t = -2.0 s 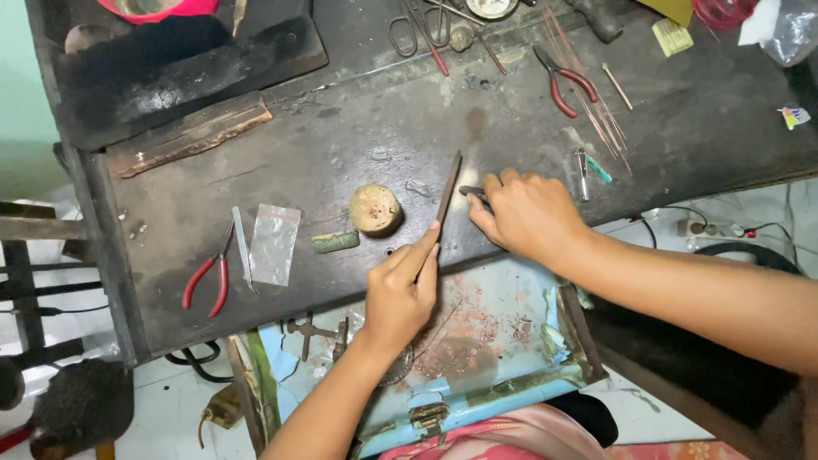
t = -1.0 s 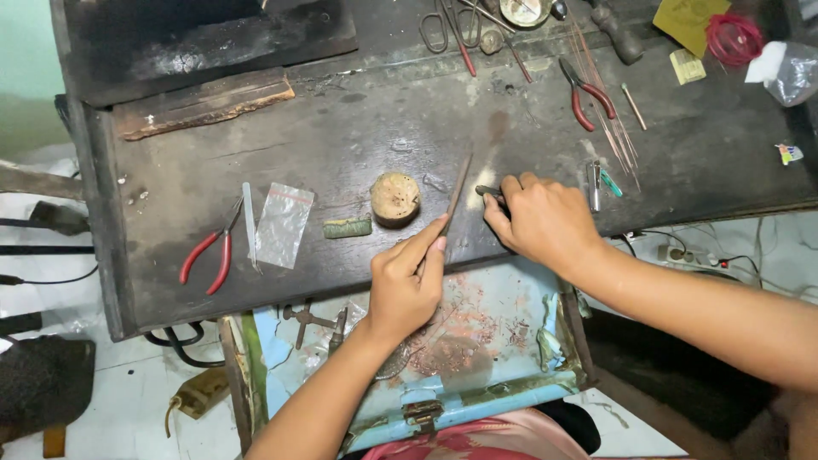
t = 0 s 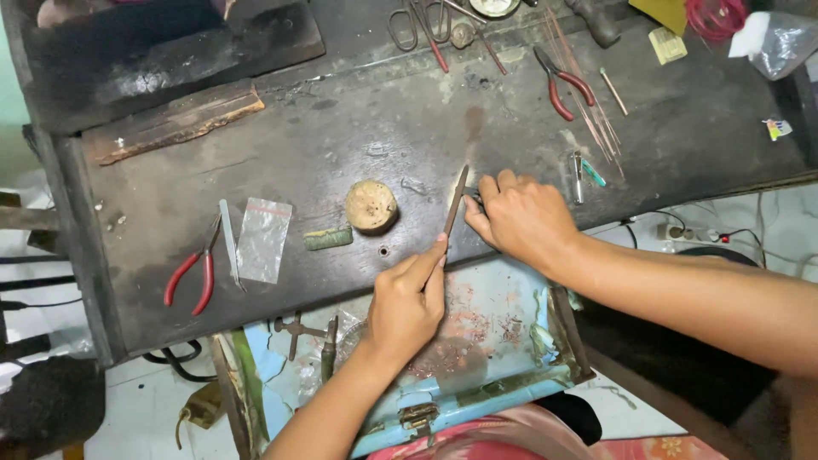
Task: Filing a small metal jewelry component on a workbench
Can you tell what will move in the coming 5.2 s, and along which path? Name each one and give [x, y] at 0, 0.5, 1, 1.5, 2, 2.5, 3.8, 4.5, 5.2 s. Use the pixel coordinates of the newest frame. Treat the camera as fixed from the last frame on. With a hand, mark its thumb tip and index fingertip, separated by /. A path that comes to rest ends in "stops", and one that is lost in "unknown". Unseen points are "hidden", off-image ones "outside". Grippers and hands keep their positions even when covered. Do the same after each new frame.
long flat metal hand file: [452, 211] [454, 201] [465, 165] [464, 172] [458, 204] [449, 213] [463, 174] [449, 211] [459, 203]
left hand: [441, 261]/[450, 241] [446, 243]/[453, 228] [454, 208]/[461, 191] [455, 216]/[462, 199] [443, 254]/[452, 235] [437, 262]/[445, 243] [451, 219]/[461, 202] [436, 262]/[445, 241] [443, 254]/[452, 238]

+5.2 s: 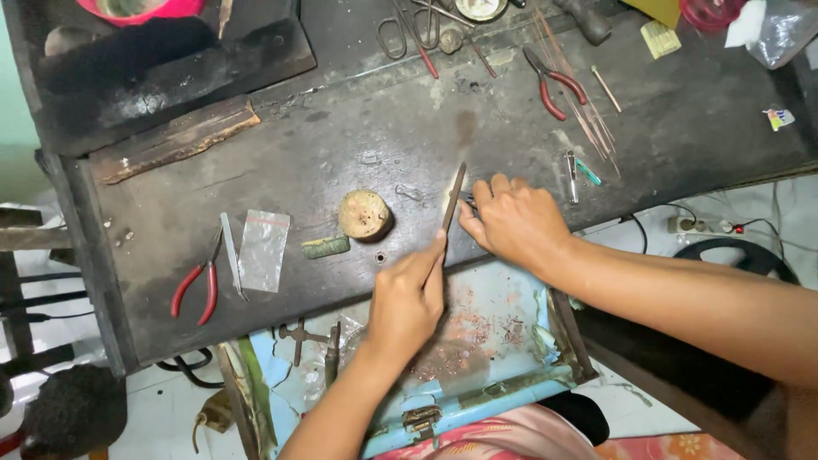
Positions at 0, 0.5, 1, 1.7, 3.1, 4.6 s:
long flat metal hand file: [451, 208] [445, 206] [459, 167] [452, 193] [447, 207] [451, 192]
left hand: [437, 259]/[446, 243] [432, 255]/[441, 236] [448, 210]/[457, 193] [442, 237]/[451, 221] [434, 254]/[443, 236] [440, 239]/[449, 222]

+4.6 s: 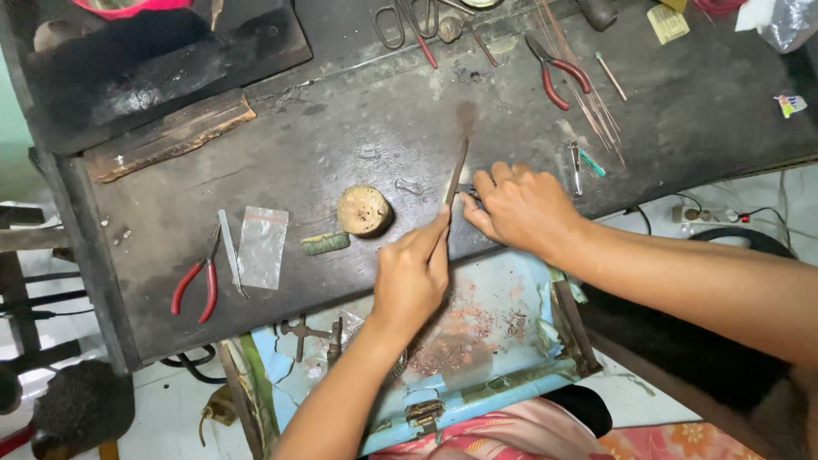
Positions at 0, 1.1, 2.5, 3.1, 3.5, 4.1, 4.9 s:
long flat metal hand file: [454, 184] [458, 168] [455, 174] [455, 187] [447, 169] [428, 216] [428, 219]
left hand: [442, 232]/[451, 214] [448, 215]/[456, 196] [445, 220]/[452, 203] [447, 236]/[455, 219] [439, 217]/[447, 197] [424, 259]/[427, 233] [424, 263]/[426, 240]

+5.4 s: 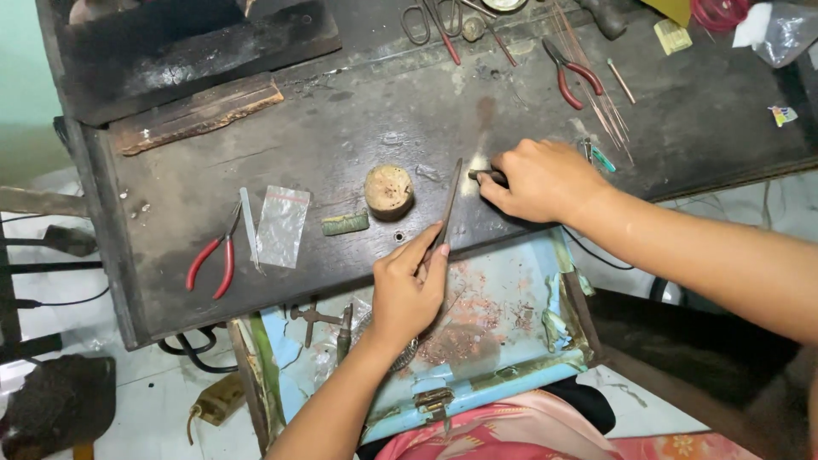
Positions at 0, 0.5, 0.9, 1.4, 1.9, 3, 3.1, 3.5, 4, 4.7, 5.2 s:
long flat metal hand file: [449, 204] [450, 203] [451, 202] [446, 211] [448, 234] [435, 228] [444, 242] [448, 241] [447, 235] [455, 243] [463, 256]
left hand: [443, 248]/[446, 225] [444, 245]/[445, 222] [445, 245]/[446, 222] [436, 258]/[439, 232] [432, 278]/[436, 259] [419, 273]/[423, 255] [422, 284]/[428, 266] [421, 283]/[431, 265] [422, 277]/[435, 263] [424, 282]/[437, 266] [431, 293]/[439, 280]

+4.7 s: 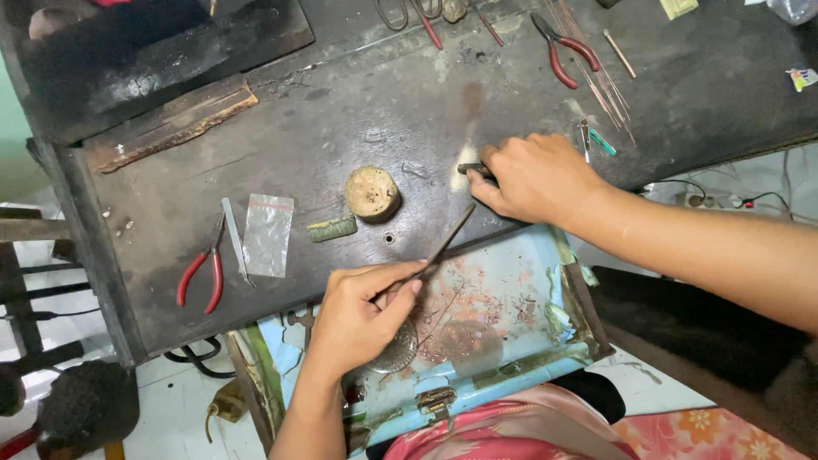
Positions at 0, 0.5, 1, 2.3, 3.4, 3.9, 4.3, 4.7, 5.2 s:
long flat metal hand file: [445, 243] [454, 255] [460, 251] [461, 162] [459, 168] [457, 177] [460, 160] [460, 167] [465, 146]
left hand: [414, 285]/[426, 268] [422, 296]/[431, 282] [427, 292]/[441, 277] [455, 208]/[462, 189] [450, 217]/[457, 199] [450, 227]/[455, 210] [452, 211]/[459, 192] [450, 218]/[455, 200] [456, 193]/[461, 175]

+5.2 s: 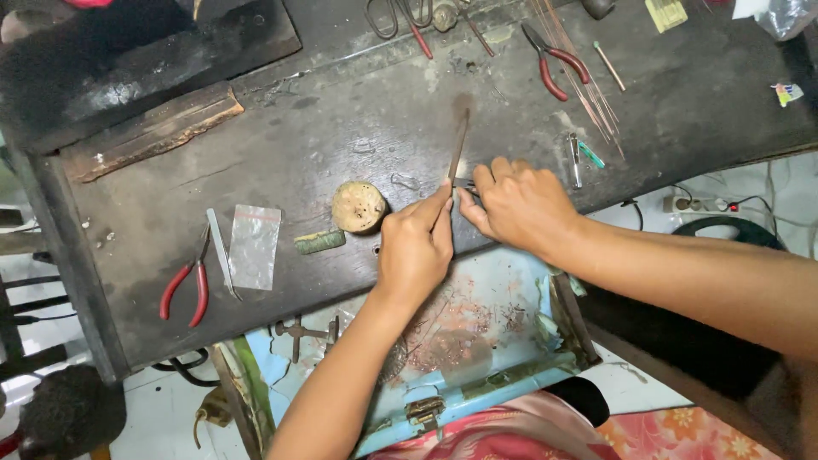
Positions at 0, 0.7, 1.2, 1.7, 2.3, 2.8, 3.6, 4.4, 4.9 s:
long flat metal hand file: [455, 157] [454, 159] [453, 165] [443, 205] [456, 151] [450, 181] [446, 193] stops
left hand: [446, 205]/[451, 187] [446, 205]/[451, 189] [448, 211]/[453, 195] [434, 260]/[441, 239] [448, 199]/[455, 181] [440, 232]/[447, 213] [435, 248]/[442, 226] [433, 253]/[440, 232] [438, 249]/[443, 233]

